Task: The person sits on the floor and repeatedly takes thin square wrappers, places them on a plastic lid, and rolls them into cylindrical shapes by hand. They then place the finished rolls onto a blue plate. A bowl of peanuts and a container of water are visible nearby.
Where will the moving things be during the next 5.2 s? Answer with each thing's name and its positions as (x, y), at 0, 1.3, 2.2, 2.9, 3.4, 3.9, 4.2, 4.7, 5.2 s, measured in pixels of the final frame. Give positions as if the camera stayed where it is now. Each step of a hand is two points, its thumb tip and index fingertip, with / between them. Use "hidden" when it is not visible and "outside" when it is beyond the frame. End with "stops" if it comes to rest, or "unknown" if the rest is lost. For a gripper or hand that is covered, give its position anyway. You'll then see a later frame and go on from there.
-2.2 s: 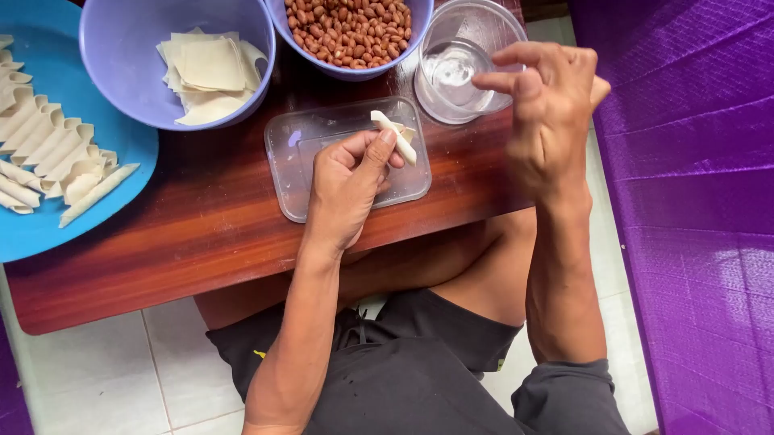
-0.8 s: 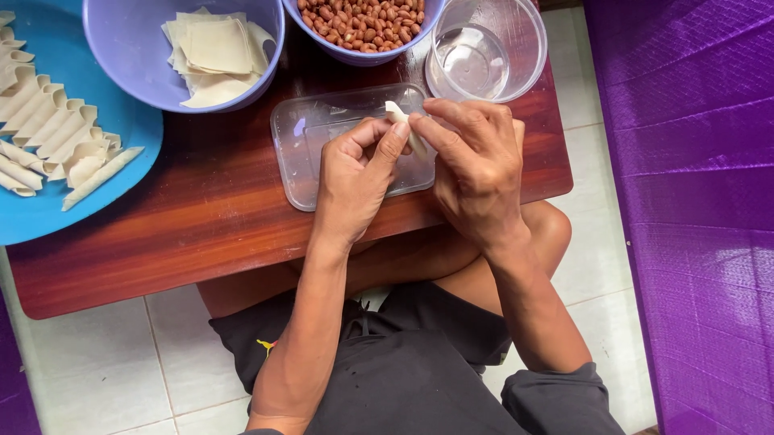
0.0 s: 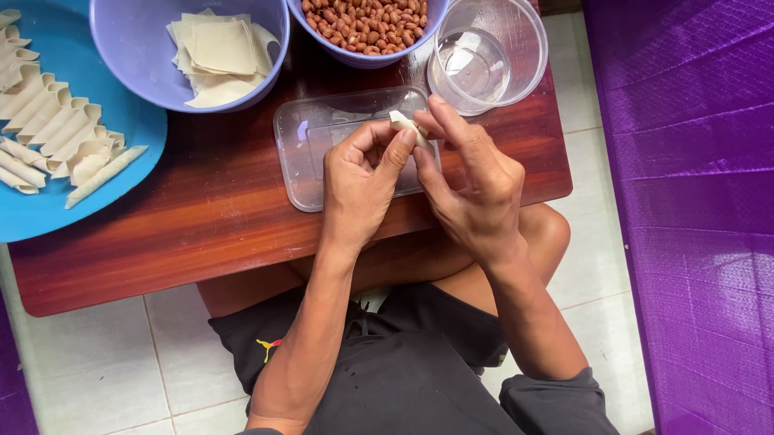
rolled pastry wrapper: (410, 130) (12, 261) outside outside outside outside outside stops
left hand: (415, 134)/(416, 134) (24, 267)/(4, 257) outside outside outside outside outside (145, 110)/(145, 98) (195, 104)/(187, 88)
right hand: (415, 145)/(429, 97) (60, 269)/outside outside outside outside outside outside (244, 31)/(274, 96) (243, 62)/(282, 125)

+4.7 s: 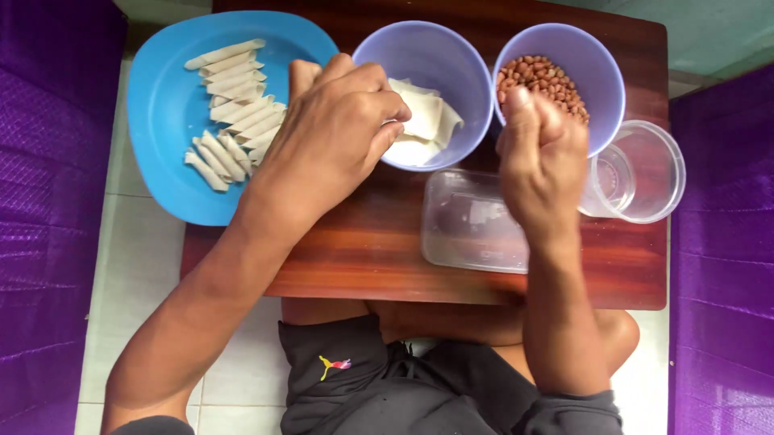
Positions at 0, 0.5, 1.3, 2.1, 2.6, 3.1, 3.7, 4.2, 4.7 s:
square pastry wrapper: (418, 114) (418, 114) (423, 117) (509, 248) (525, 241) (527, 243) (545, 247) stops
left hand: (399, 126)/(403, 117) (404, 126)/(403, 112) (406, 126)/(415, 102) (509, 226)/(490, 203) (496, 252)/(495, 241) (496, 263)/(516, 222) (491, 277)/(510, 223) stops
right hand: (515, 96)/(506, 148) (524, 123)/(518, 176) (527, 123)/(519, 175) (585, 255)/(584, 259) (536, 260)/(554, 228) (526, 255)/(560, 218) (518, 258)/(559, 218) (515, 258)/(550, 220) (515, 269)/(549, 233)

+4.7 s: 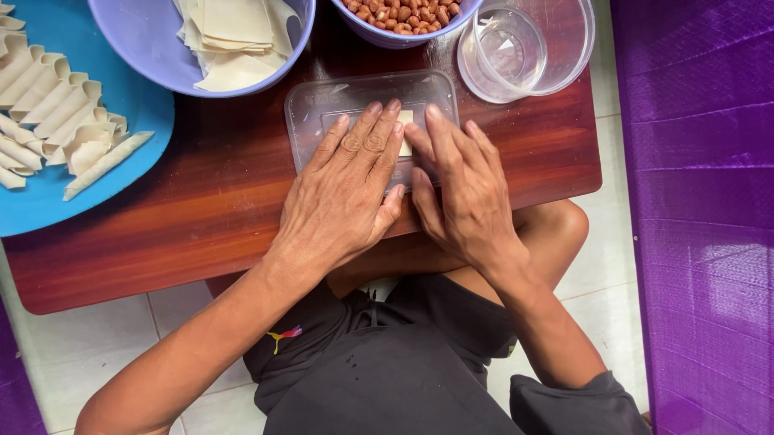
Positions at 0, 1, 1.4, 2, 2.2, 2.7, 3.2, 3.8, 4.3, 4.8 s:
square pastry wrapper: (403, 132) (403, 132) (403, 132) (388, 141) (405, 135) (405, 141) (401, 132) (390, 118) (394, 126) (395, 127)
left hand: (398, 189)/(396, 121) (376, 203)/(363, 133) (378, 172)/(378, 115) (392, 147)/(386, 88) (374, 127)/(382, 117) (391, 182)/(391, 128) (408, 187)/(404, 123) (402, 188)/(400, 122) (399, 190)/(398, 127) (401, 192)/(406, 134)
right hand: (419, 171)/(431, 115) (424, 176)/(443, 132) (425, 174)/(454, 122) (404, 122)/(447, 48) (417, 131)/(440, 90) (434, 163)/(431, 113) (450, 155)/(483, 99) stops

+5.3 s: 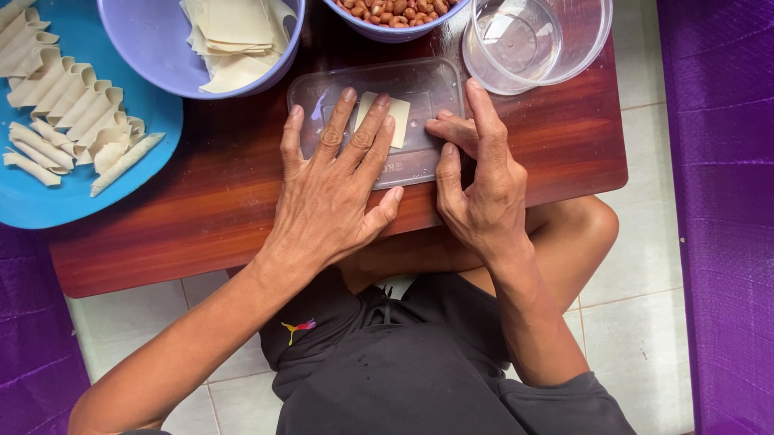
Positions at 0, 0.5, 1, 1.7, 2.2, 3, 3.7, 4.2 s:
square pastry wrapper: (382, 120) (382, 119) (387, 125) (376, 124) (384, 126) (381, 127) (381, 146) (396, 156)
clear rectangular plastic lid: (376, 124) (376, 124) (376, 124) (376, 131) (377, 131) (377, 131) (376, 148) (383, 149)
left hand: (397, 189)/(389, 115) (399, 187)/(403, 127) (396, 185)/(382, 107) (383, 181)/(379, 112) (381, 185)/(371, 121) (377, 184)/(369, 121) (357, 171)/(352, 128) (377, 176)/(390, 142)
right hand: (449, 147)/(476, 87) (449, 148)/(476, 87) (449, 152)/(476, 90) (407, 148)/(404, 81) (421, 151)/(421, 89) (395, 153)/(398, 86) (398, 170)/(402, 113) (432, 167)/(431, 103)

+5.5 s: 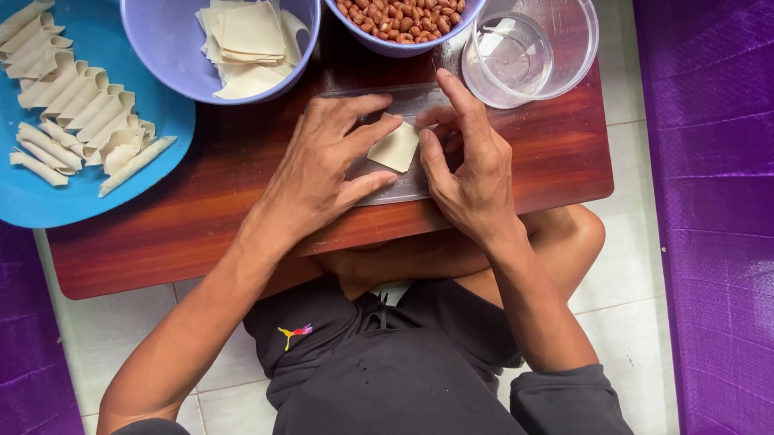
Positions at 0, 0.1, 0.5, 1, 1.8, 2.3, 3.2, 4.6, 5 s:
square pastry wrapper: (394, 144) (395, 144) (391, 144) (391, 140) (387, 141) (389, 135) (389, 135) (390, 135) (377, 148)
clear rectangular plastic lid: (386, 144) (386, 144) (386, 144) (386, 144) (386, 144) (386, 144) (385, 137) (387, 139) (372, 152)
left hand: (392, 179)/(400, 120) (394, 176)/(403, 118) (398, 172)/(398, 115) (386, 161)/(398, 116) (404, 170)/(389, 100) (394, 168)/(393, 98) (382, 165)/(377, 130) (381, 170)/(380, 118) (374, 187)/(366, 139)
right hand: (425, 135)/(442, 71) (428, 134)/(443, 72) (436, 130)/(448, 68) (433, 130)/(444, 72) (434, 131)/(446, 71) (432, 131)/(444, 73) (411, 140)/(421, 86) (422, 146)/(417, 82) (404, 144)/(387, 80)

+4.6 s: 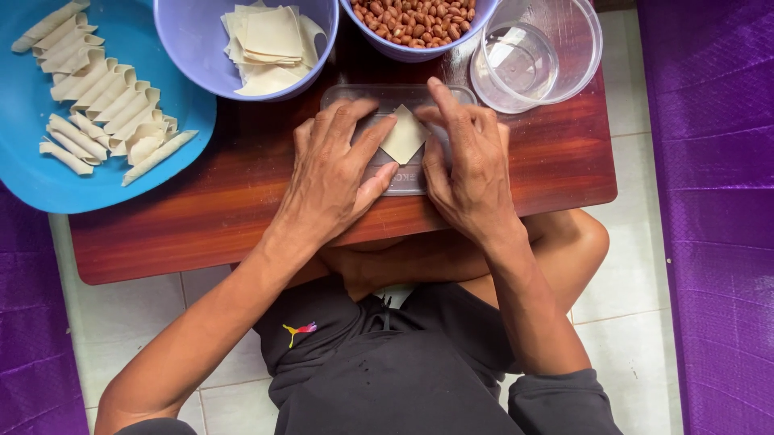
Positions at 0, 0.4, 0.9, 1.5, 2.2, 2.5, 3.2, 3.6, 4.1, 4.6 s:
square pastry wrapper: (403, 134) (390, 147) (391, 152) (388, 144) (392, 137) (392, 137) (387, 148) (387, 147) (380, 147) (378, 151)
clear rectangular plastic lid: (399, 139) (384, 151) stops
reddish peanut: hidden hidden hidden hidden hidden outside (391, 110) (387, 173) (388, 174) hidden
left hand: (392, 169)/(393, 117) (385, 185)/(379, 138) (383, 187)/(381, 143) (386, 171)/(384, 157) outside outside (380, 182)/(386, 161) (384, 179)/(377, 173) (379, 175)/(374, 173) (380, 185)/(378, 171)
right hand: (434, 146)/(432, 83) (417, 144)/(403, 80) (419, 159)/(404, 103) (401, 168)/(396, 111) (417, 8)/outside outside (416, 169)/(411, 109) (399, 178)/(401, 118) (399, 181)/(391, 133) (396, 178)/(384, 126)

